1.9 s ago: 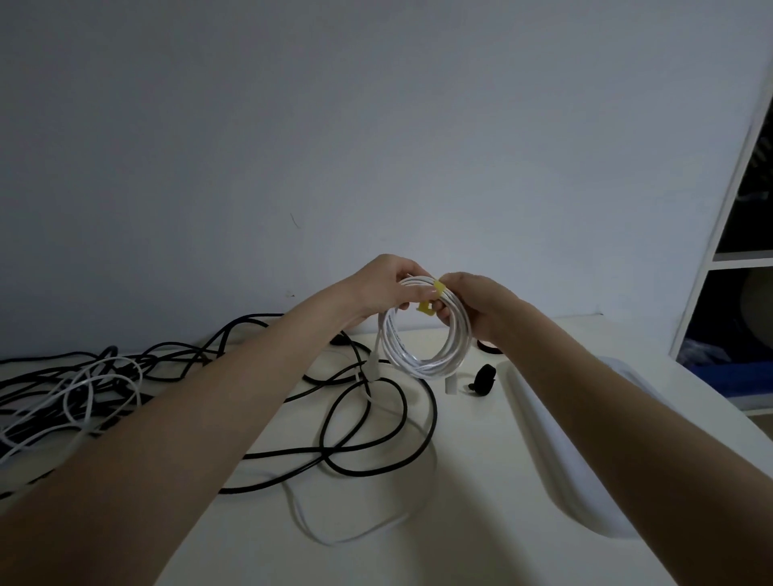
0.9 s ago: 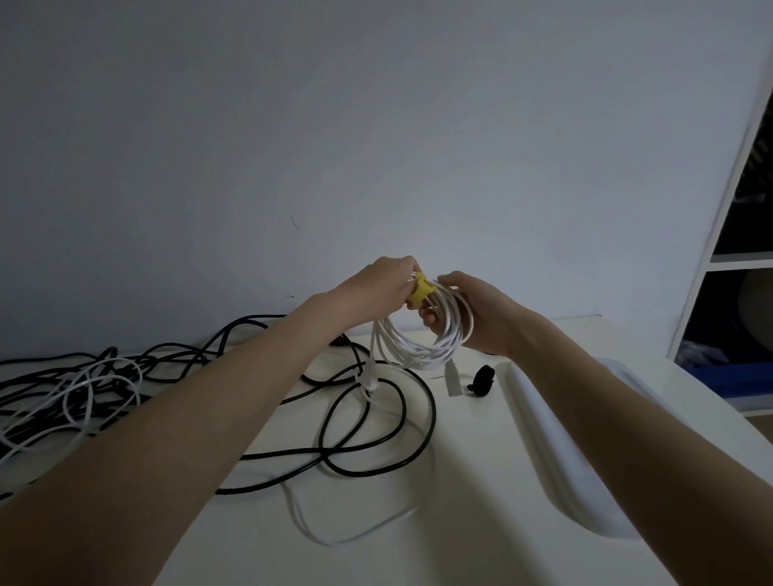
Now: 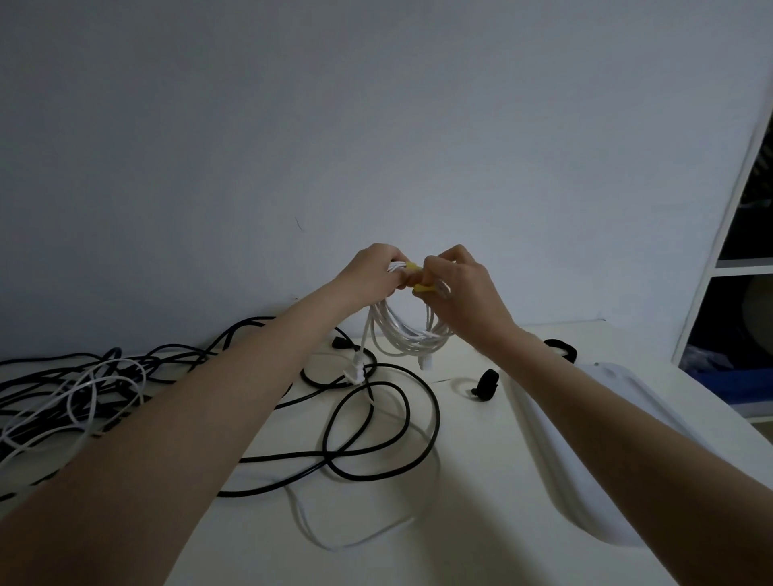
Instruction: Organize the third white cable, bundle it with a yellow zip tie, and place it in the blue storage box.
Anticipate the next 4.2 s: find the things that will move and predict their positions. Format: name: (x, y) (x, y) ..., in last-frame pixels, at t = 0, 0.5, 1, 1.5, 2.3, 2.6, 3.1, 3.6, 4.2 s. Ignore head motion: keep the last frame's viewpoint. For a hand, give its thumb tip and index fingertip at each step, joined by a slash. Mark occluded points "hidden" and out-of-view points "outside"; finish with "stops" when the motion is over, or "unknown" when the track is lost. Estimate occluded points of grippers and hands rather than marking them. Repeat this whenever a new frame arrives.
coiled white cable: (408, 317) (411, 323) (425, 339) (431, 339) (433, 328) (434, 313) (426, 305) (424, 307) (323, 253)
yellow cable tie: (417, 277) (417, 286) (433, 286) (438, 282) (447, 285) (436, 267) (418, 263) (415, 261) (306, 205)
left hand: (409, 267)/(411, 273) (400, 277)/(408, 293) (427, 299)/(429, 309) (430, 302)/(432, 306) (446, 295)/(450, 281) (439, 276)/(440, 266) (421, 267)/(424, 262) (423, 270)/(415, 262) (318, 211)/(312, 203)
right hand: (418, 288)/(424, 286) (416, 289)/(418, 288) (427, 281)/(446, 282) (433, 276)/(447, 276) (432, 292)/(436, 295) (433, 282)/(432, 286) (427, 267)/(424, 265) (423, 268)/(422, 271) (341, 284)/(336, 295)

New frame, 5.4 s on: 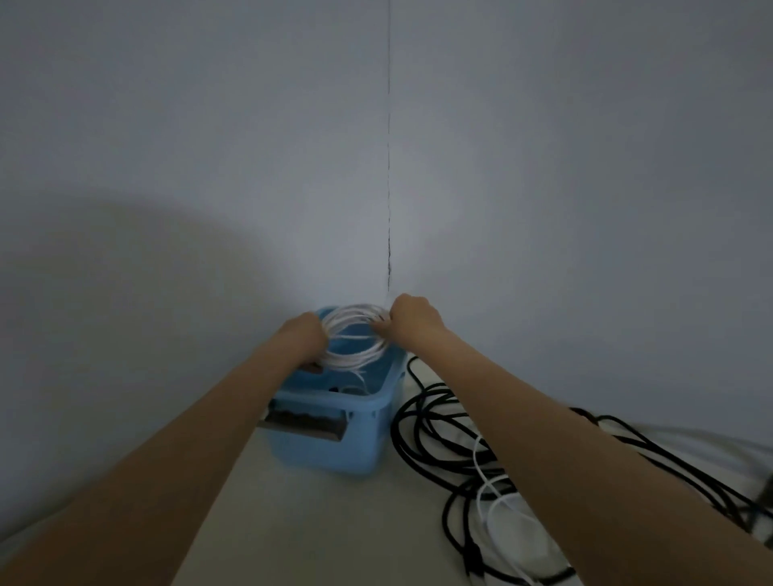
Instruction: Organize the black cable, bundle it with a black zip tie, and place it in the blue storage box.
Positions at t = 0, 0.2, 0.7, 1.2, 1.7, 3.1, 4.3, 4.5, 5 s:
coiled white cable: (354, 336) (341, 356) (351, 365) (364, 377) stops
black extension cable: (664, 457) (664, 457) (664, 457) outside outside outside outside outside outside
left hand: (319, 336)/(322, 342) (308, 350)/(304, 343) (418, 312)/(424, 314) outside outside outside outside outside outside
right hand: (371, 321)/(393, 333) (359, 331)/(376, 327) (441, 323)/(440, 322) outside outside outside outside unknown

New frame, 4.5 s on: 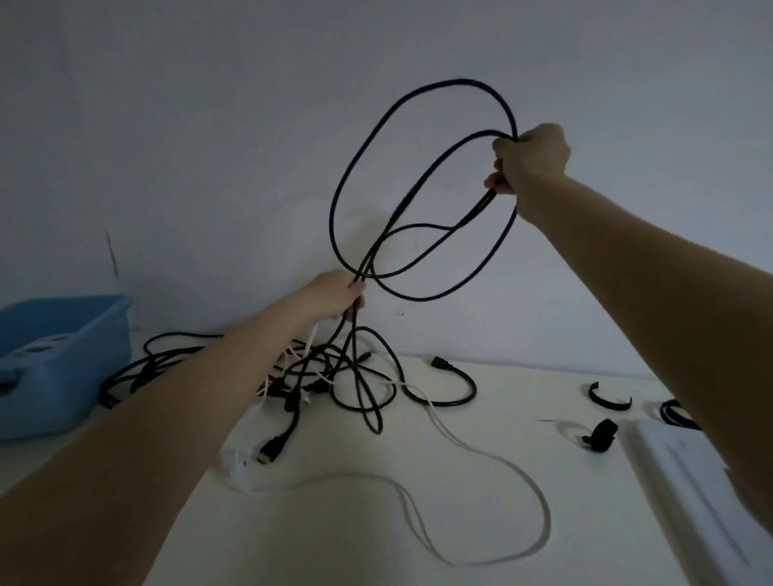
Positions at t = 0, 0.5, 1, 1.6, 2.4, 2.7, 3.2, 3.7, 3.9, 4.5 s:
black extension cable: (417, 224) (461, 292) (463, 346) (471, 325) (471, 386) (477, 378) (484, 385) (483, 394) (470, 391) (476, 399)
left hand: (359, 277)/(361, 306) (387, 193)/(396, 201) (430, 212)/(444, 236) (331, 262)/(325, 266) (398, 240)/(405, 245) (389, 235)/(393, 235) (452, 236)/(463, 265) (415, 152)/(454, 166) (355, 154)/(389, 158) (416, 251)/(437, 276)
right hand: (503, 145)/(505, 152) (479, 319)/(494, 323) (388, 254)/(384, 249) (483, 250)/(478, 251) (410, 295)/(402, 305) (492, 338)/(510, 334) (449, 256)/(432, 268) (417, 273)/(425, 287) (427, 326)/(422, 338) (422, 285)/(412, 300)

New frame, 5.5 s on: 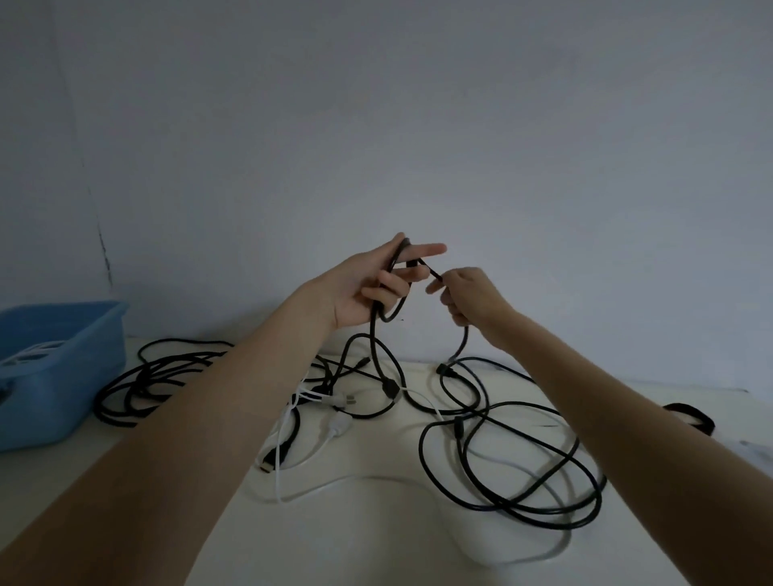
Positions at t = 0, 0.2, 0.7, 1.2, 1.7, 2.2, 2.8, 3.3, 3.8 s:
black extension cable: (465, 393) (462, 392) (465, 397) (470, 385) (457, 369) (446, 349) (439, 317) (445, 313) (401, 272)
left hand: (407, 238)/(446, 254) (410, 229)/(452, 242) (377, 201)/(398, 202) (369, 207)/(380, 212) (428, 282)/(435, 318) (413, 231)/(421, 284) (418, 231)/(413, 259) (431, 248)/(427, 260) (364, 201)/(361, 216)
right hand: (447, 280)/(429, 296) (446, 281)/(429, 295) (423, 310)/(413, 324) (410, 322)/(401, 323) (404, 288)/(440, 291) (411, 256)/(434, 295) (441, 240)/(451, 277) (441, 268)/(446, 268) (460, 288)/(476, 299)

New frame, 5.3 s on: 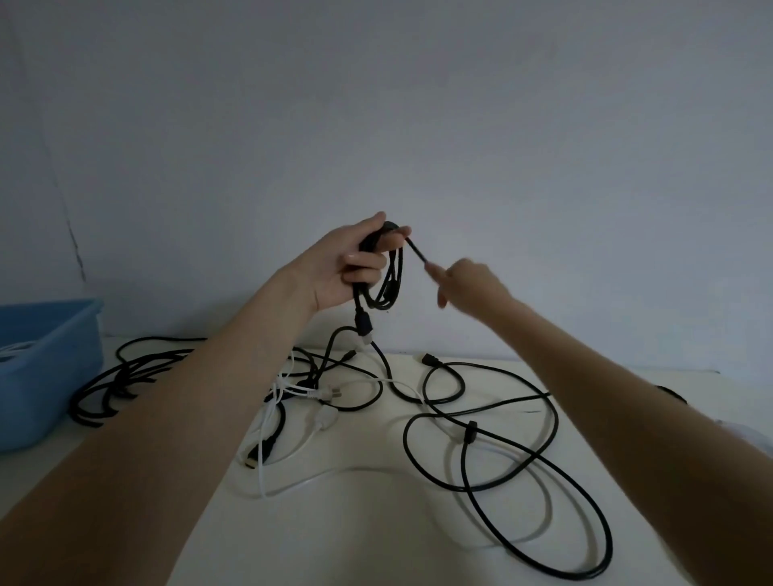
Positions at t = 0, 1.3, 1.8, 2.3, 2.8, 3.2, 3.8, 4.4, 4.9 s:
black extension cable: (384, 272) (385, 251) (375, 287) (344, 288) (403, 288) (374, 255) (402, 274) (406, 251) (356, 264)
left hand: (385, 217)/(403, 236) (370, 175)/(372, 197) (387, 233)/(405, 255) (363, 240)/(364, 257) (411, 222)/(415, 253) (384, 202)/(393, 210) (402, 203)/(438, 245) (419, 198)/(427, 201) (399, 234)/(383, 229)
right hand: (425, 268)/(439, 302) (423, 325)/(439, 326) (385, 261)/(418, 290) (452, 209)/(450, 224) (417, 211)/(423, 256) (403, 334)/(397, 343) (421, 231)/(450, 243) (407, 304)/(410, 317) (399, 290)/(398, 305)

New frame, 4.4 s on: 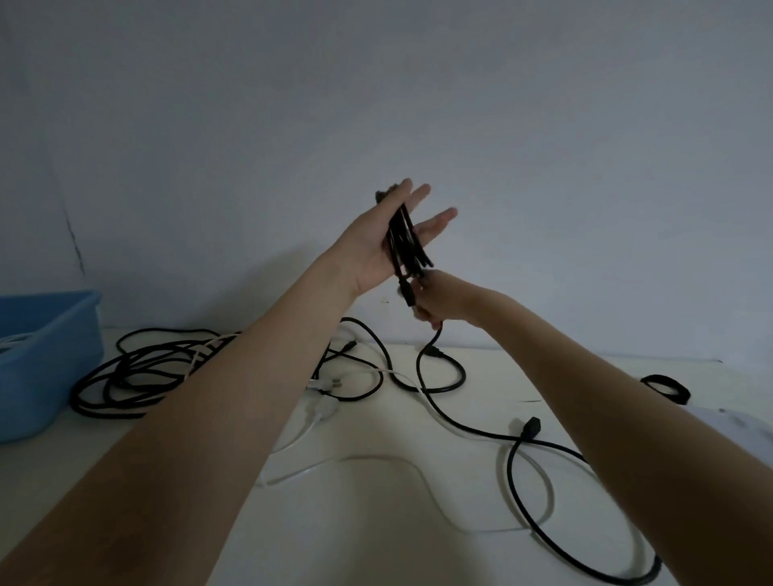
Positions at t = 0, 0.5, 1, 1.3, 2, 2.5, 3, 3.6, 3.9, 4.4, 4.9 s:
black extension cable: (406, 239) (355, 253) (412, 271) (378, 233) (354, 296) (405, 277) (392, 220) (425, 294) (443, 308) (470, 319) (531, 351)
left hand: (419, 184)/(427, 188) (398, 222)/(382, 217) (420, 197)/(472, 231) (386, 148)/(410, 171) (392, 236)/(402, 269) (434, 244)/(465, 259) (401, 163)/(407, 150) (445, 217)/(481, 279) (464, 269)/(460, 281) (491, 276)/(483, 289) (538, 311)/(532, 326)
right hand: (407, 293)/(410, 307) (399, 279)/(397, 294) (440, 228)/(443, 254) (421, 299)/(432, 321) (399, 269)/(446, 270) (436, 230)/(416, 255) (417, 298)/(414, 314) (433, 250)/(455, 253) (450, 227)/(436, 249) (490, 265)/(489, 287) (581, 310)/(580, 323)

